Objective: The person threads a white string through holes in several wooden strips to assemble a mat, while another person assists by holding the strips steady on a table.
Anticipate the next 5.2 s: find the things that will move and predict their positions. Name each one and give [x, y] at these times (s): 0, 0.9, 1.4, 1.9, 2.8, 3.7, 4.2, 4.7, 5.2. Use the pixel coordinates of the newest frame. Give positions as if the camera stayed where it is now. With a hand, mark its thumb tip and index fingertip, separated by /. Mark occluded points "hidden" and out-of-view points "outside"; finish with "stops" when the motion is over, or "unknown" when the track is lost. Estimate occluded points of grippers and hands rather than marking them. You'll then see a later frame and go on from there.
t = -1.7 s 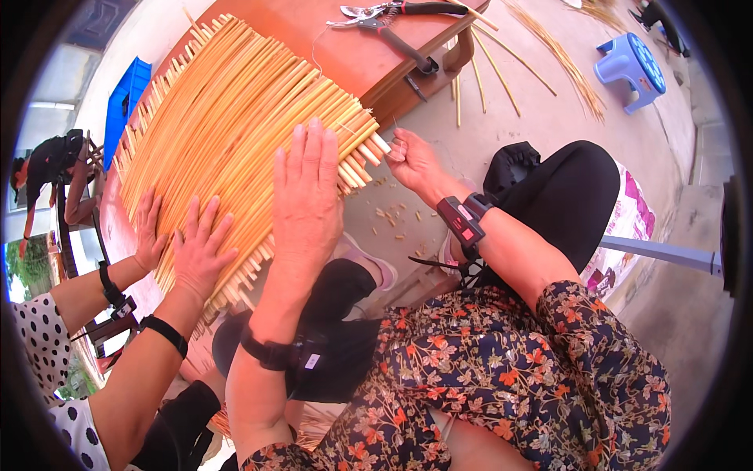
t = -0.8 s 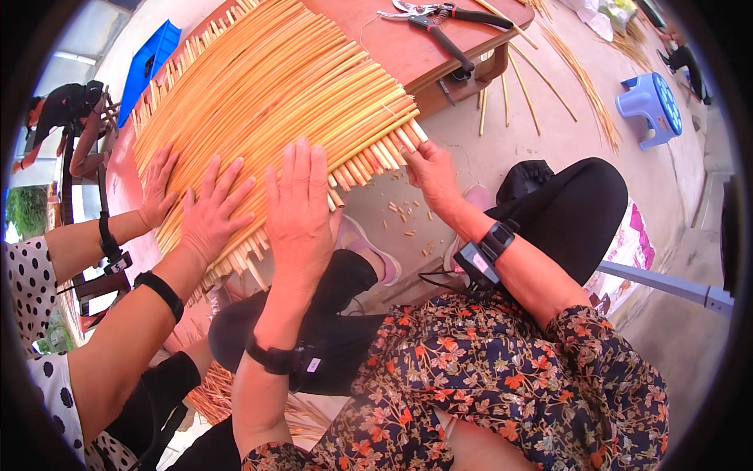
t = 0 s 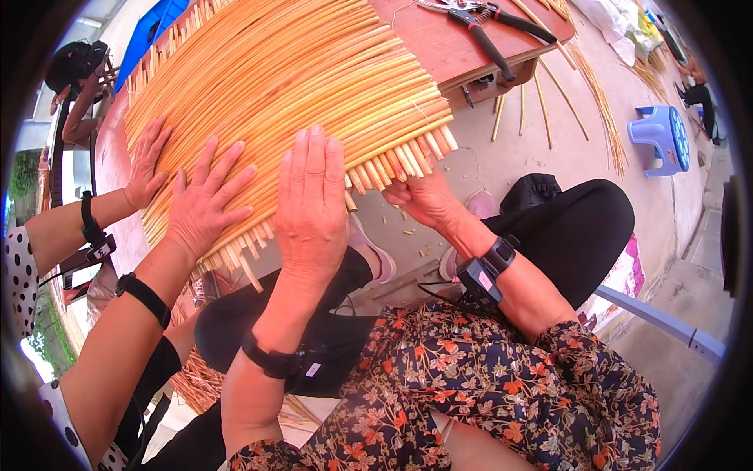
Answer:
white string: [472, 157] [476, 159] [478, 165] [480, 166] [479, 176] [502, 309] [562, 332] [659, 220] [632, 272]
right hand: [389, 155]/[395, 161] [394, 162]/[381, 153] [397, 163]/[380, 156] [391, 166]/[379, 156] [523, 164]/[513, 155] [594, 383]/[594, 342] [557, 397]/[549, 397] unknown

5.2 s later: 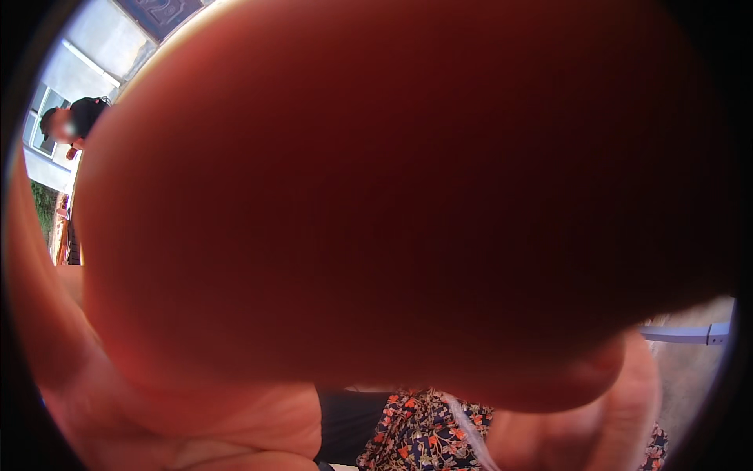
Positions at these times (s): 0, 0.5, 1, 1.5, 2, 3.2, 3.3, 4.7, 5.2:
white string: [468, 430] [415, 382] [438, 304] [556, 345] [461, 362] [538, 433] [538, 429] [536, 407] [528, 385]
left hand: [452, 238]/[413, 173] [429, 372]/[395, 264] [302, 389]/[279, 352] [499, 463]/[525, 447] [452, 404]/[461, 391] outside outside outside unknown

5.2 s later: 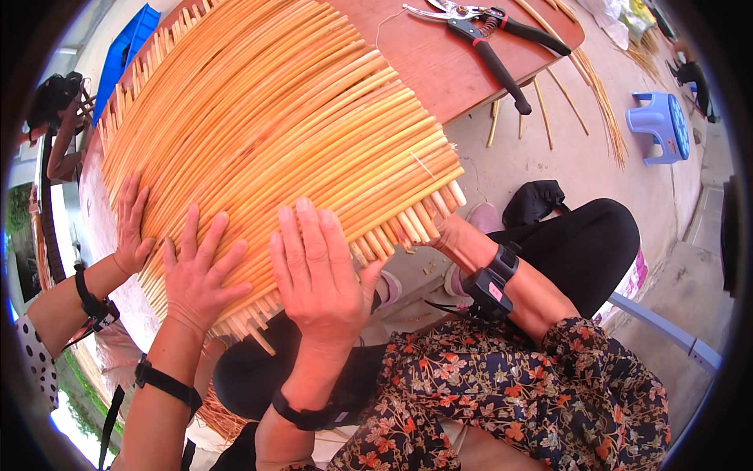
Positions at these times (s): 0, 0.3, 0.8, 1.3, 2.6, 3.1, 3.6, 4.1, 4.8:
white string: [474, 172] [470, 164] [461, 148] [452, 141] [449, 122] [447, 108] [436, 99] stops
right hand: [399, 185]/[360, 187] [407, 186]/[363, 186] [391, 159]/[349, 164] [387, 157]/[346, 160] [351, 169]/[344, 152] [344, 157]/[335, 137] [344, 118]/[319, 100] [347, 109]/[337, 98] [421, 159]/[422, 132]

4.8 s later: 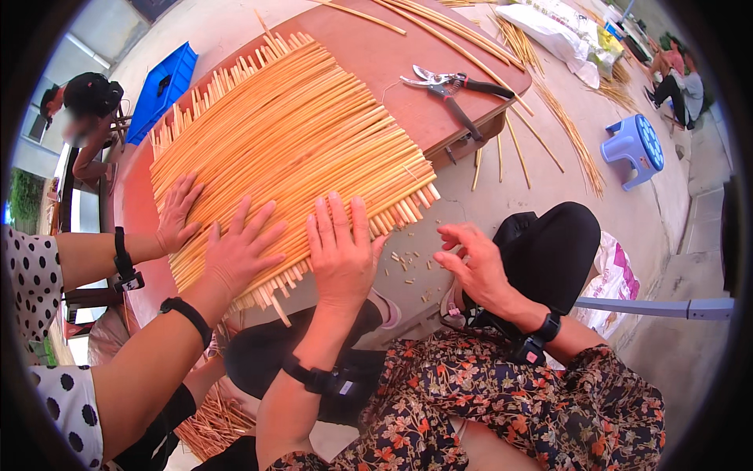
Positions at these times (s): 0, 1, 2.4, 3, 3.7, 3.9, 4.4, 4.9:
white string: [454, 203] [391, 178] [354, 168] [357, 177] [348, 180] [350, 175] [342, 178] [352, 178]
long metal needle: hidden hidden [398, 206] [383, 233] hidden hidden hidden hidden
left hand: [379, 237]/[355, 199] [408, 238]/[387, 203] [356, 258]/[356, 226] [361, 261]/[361, 232] [364, 263]/[361, 238] [370, 259]/[364, 240] [379, 263]/[364, 237] [378, 268]/[368, 241]
right hand: [438, 250]/[439, 228] [382, 172]/[394, 167] [410, 196]/[412, 191] [398, 226]/[389, 225] [395, 223]/[387, 227] [395, 222]/[395, 223] [387, 222]/[383, 219] [375, 231]/[379, 220]

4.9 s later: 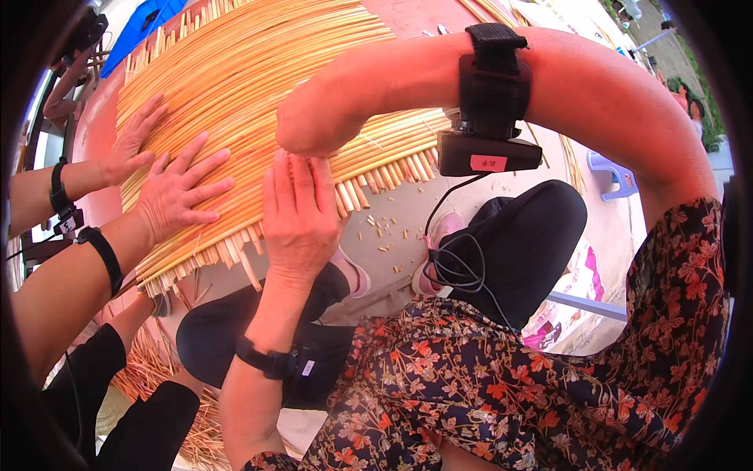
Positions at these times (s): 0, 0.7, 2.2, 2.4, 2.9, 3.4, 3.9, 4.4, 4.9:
white string: [308, 87] [324, 88] [322, 121] [319, 120] [312, 132] [303, 149] [428, 192] [450, 205] [368, 177]
left hand: [319, 190]/[313, 155] [319, 188]/[310, 159] [322, 214]/[303, 168] [319, 217]/[302, 170] [314, 219]/[299, 173] unknown
right hand: [323, 144]/[329, 135] [330, 154]/[336, 146] [344, 193]/[350, 174] [338, 200]/[341, 183] [377, 191]/[369, 173] [412, 181]/[409, 186] [455, 202]/[456, 202] [379, 203]/[379, 205] [333, 240]/[327, 212]

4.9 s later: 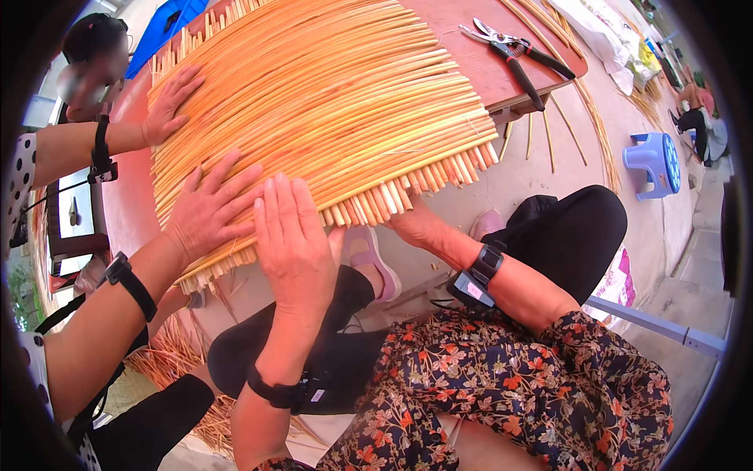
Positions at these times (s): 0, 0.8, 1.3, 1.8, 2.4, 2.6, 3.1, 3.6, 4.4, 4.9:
white string: [406, 151] [411, 162] [407, 168] [399, 176] [396, 188] [404, 188] [404, 195] [405, 208] [394, 208] [387, 212]
long metal needle: hidden hidden hidden hidden hidden hidden hidden [362, 222] [348, 215] [341, 214]
left hand: [329, 227]/[299, 181] [324, 240]/[287, 193] [328, 251]/[283, 204] [324, 261]/[274, 214] [322, 264]/[282, 218] unknown
right hand: [369, 215]/[363, 189] [354, 213]/[344, 206] [359, 218]/[339, 211] [358, 223]/[335, 215] [363, 218]/[335, 210] [361, 222]/[334, 213] [351, 234]/[328, 221] [364, 261]/[346, 245] [344, 271]/[332, 253] [339, 273]/[322, 249]

